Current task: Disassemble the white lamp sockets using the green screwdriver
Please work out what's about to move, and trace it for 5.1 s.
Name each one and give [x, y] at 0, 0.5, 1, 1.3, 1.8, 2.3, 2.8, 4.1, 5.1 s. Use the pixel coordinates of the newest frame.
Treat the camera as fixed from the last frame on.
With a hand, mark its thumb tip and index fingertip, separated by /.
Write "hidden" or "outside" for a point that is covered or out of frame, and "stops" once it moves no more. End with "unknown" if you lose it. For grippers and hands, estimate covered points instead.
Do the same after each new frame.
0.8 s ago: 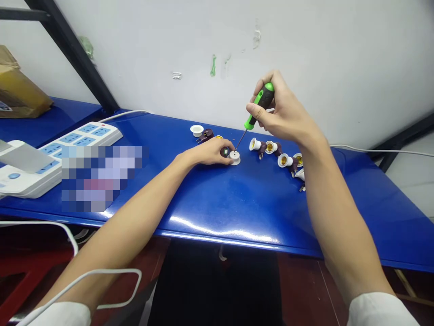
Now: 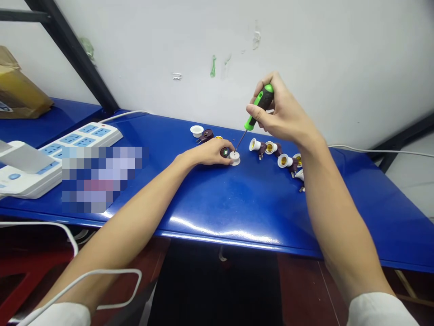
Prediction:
green and black screwdriver: [254, 116] [254, 116] [315, 79] [275, 132] [266, 140] [269, 140] [270, 140] [270, 149] [271, 148]
white lamp socket: [235, 158] [234, 158] [230, 133] [223, 124] [222, 129] [224, 130] [224, 130] [220, 140] [221, 149]
brown plug base: [225, 152] [225, 153] [216, 139] [213, 133] [215, 136] [216, 138] [216, 138] [213, 136] [215, 143]
left hand: [233, 164]/[234, 155] [232, 163]/[234, 155] [233, 136]/[230, 136] [225, 124]/[223, 130] [226, 126]/[225, 133] [228, 126]/[225, 133] [227, 126]/[224, 134] [225, 147]/[222, 140] [226, 151]/[223, 142]
right hand: [236, 111]/[256, 100] [236, 112]/[254, 101] [308, 82]/[348, 74] [279, 136]/[282, 134] [267, 142]/[265, 138] [272, 142]/[268, 138] [272, 142]/[268, 138] [268, 152]/[270, 159] [270, 151]/[271, 158]

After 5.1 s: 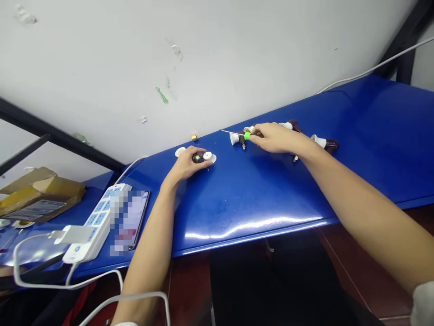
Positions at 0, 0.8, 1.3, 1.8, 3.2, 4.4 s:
green and black screwdriver: [248, 136] [246, 135] [244, 136] [242, 136] [234, 129] [244, 127]
white lamp socket: [210, 158] [208, 159] [208, 159] [208, 159] [224, 153] [230, 148]
brown plug base: [198, 158] [187, 155] [181, 164] [173, 175] hidden [172, 178]
brass threaded ring: [194, 138] [194, 135] [191, 149] [188, 166] stops
left hand: [211, 160]/[205, 152] [196, 138]/[192, 139] [191, 160]/[189, 163] [178, 180]/[180, 168] [222, 149]/[222, 150] unknown
right hand: [248, 139]/[253, 144] [247, 137]/[252, 144] [246, 138]/[249, 144] [243, 139]/[245, 143] [228, 150]/[235, 138] [229, 152]/[231, 144]

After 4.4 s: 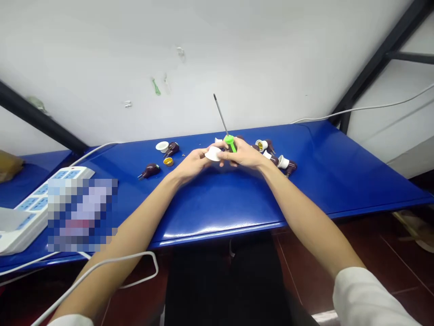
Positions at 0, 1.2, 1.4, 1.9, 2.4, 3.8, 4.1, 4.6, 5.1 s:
green and black screwdriver: [229, 139] [229, 143] [231, 139] [230, 137] [234, 133] [235, 137] [230, 140] [222, 152] [222, 153]
white lamp socket: [214, 154] [220, 155] [218, 151] [215, 150] [213, 147] [201, 145] [193, 145] [197, 146] [197, 148]
right hand: [213, 157]/[216, 150] [218, 157]/[225, 149] [215, 155]/[221, 148] [210, 153]/[218, 146] [208, 150]/[228, 143] [222, 140]/[229, 145] [227, 143]/[227, 142] [222, 154]/[218, 154] [223, 155]/[219, 155]

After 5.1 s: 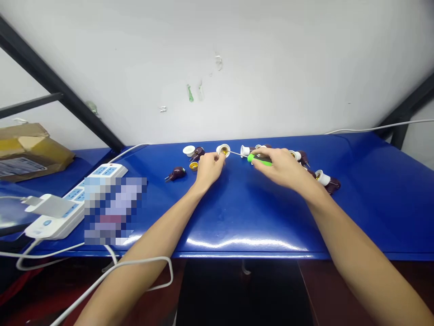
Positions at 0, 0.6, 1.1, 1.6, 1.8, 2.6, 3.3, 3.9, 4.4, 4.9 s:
green and black screwdriver: [252, 158] [252, 163] [249, 161] [250, 158] [248, 158] [247, 158] [242, 157] [239, 159] [245, 159] [259, 145]
white lamp socket: [223, 151] [224, 153] [221, 150] [220, 149] [220, 149] [218, 147] [214, 145] [213, 143] [212, 145] [239, 156]
left hand: [223, 154]/[223, 167] [222, 156]/[222, 168] [220, 154]/[221, 166] [220, 152]/[221, 164] [219, 152]/[220, 164] [217, 151]/[218, 163] [214, 148]/[214, 160] [212, 147]/[213, 158] [211, 148]/[212, 160] [240, 159]/[231, 173]
right hand: [254, 161]/[248, 160] [251, 167]/[251, 168] [253, 166]/[249, 164] [258, 163]/[251, 155] [253, 164]/[251, 158] [253, 161]/[250, 160] [249, 164]/[246, 160] [245, 165]/[240, 161] [244, 168]/[248, 168] [240, 157]/[252, 152]

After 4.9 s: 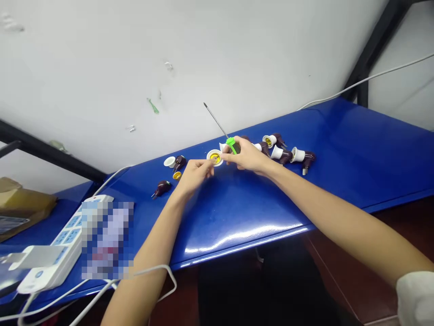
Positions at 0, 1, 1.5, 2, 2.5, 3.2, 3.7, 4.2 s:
green and black screwdriver: [231, 142] [229, 143] [233, 142] [235, 139] [233, 138] [238, 127] [230, 143] [225, 149]
white lamp socket: [215, 158] [218, 163] [222, 160] [225, 162] [222, 161] [205, 154] [195, 167] [194, 169]
left hand: [217, 160]/[212, 176] [218, 164]/[214, 164] [222, 161]/[219, 152] [223, 170]/[227, 165] [214, 164]/[223, 165] [201, 151]/[204, 157] [191, 171]/[196, 175] [185, 171]/[193, 174]
right hand: [215, 158]/[226, 150] [212, 160]/[229, 148] [216, 159]/[232, 147] [223, 158]/[232, 146] [221, 159]/[230, 147] [236, 130]/[245, 121] [233, 145]/[233, 136] [231, 151]/[228, 149]

